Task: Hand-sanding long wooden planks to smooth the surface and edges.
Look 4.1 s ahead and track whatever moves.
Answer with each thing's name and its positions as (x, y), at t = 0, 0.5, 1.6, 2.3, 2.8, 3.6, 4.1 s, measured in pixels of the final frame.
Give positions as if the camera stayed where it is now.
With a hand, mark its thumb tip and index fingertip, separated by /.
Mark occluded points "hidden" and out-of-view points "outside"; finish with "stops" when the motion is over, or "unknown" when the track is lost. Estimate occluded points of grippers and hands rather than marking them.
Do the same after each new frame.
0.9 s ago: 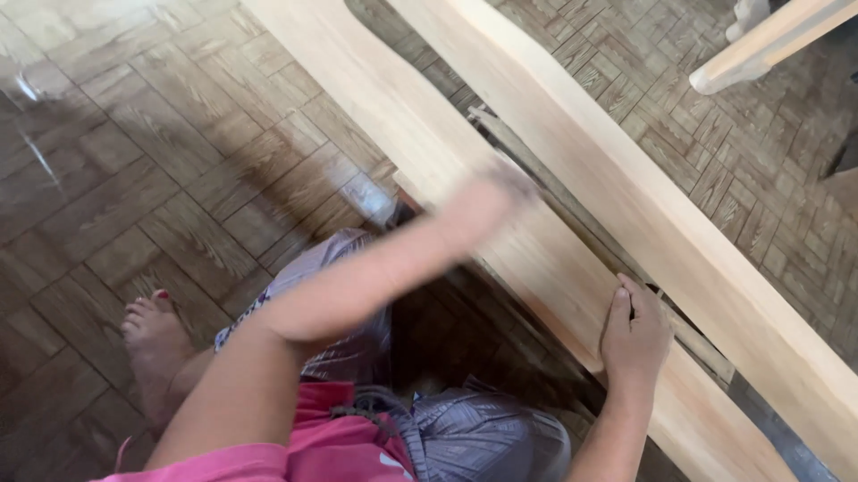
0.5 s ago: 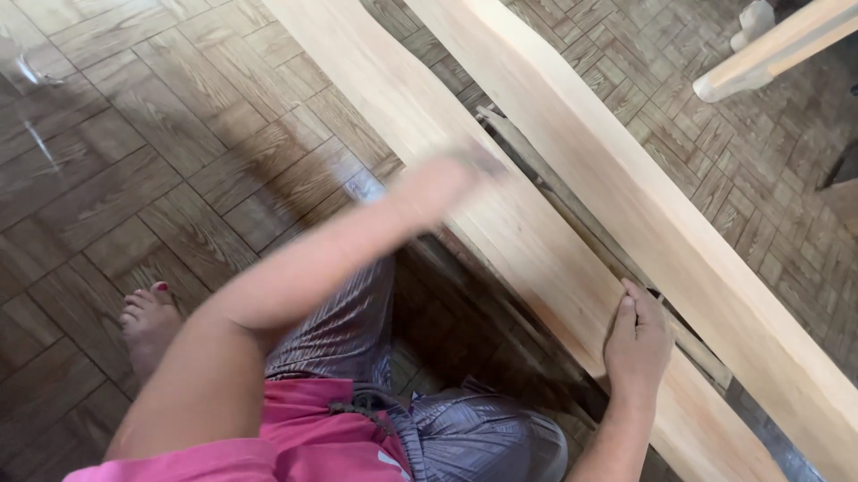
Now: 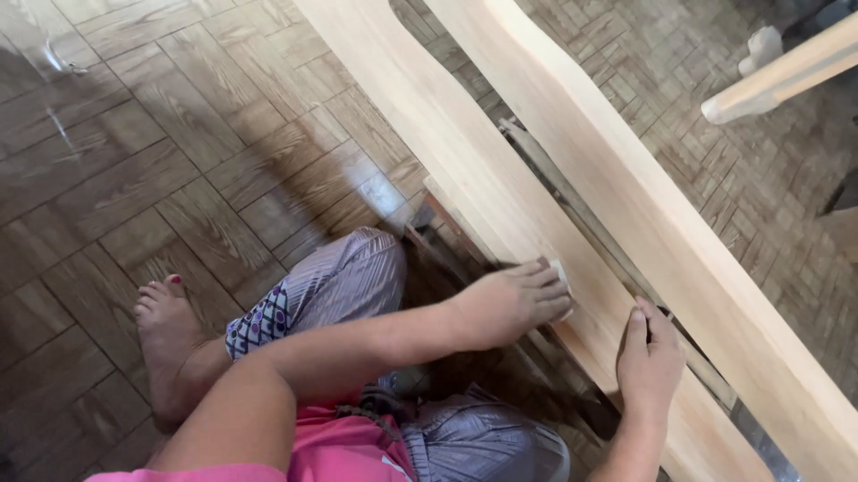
small folded piece of sandpaper: (560, 283) (409, 96) (564, 281) (565, 238) (415, 81) (460, 82) (598, 308)
left hand: (547, 316)/(570, 306) (403, 117)/(432, 101) (571, 326)/(583, 306) (557, 245)/(558, 247) (416, 101)/(438, 90) (447, 93)/(479, 98) (589, 355)/(615, 340)

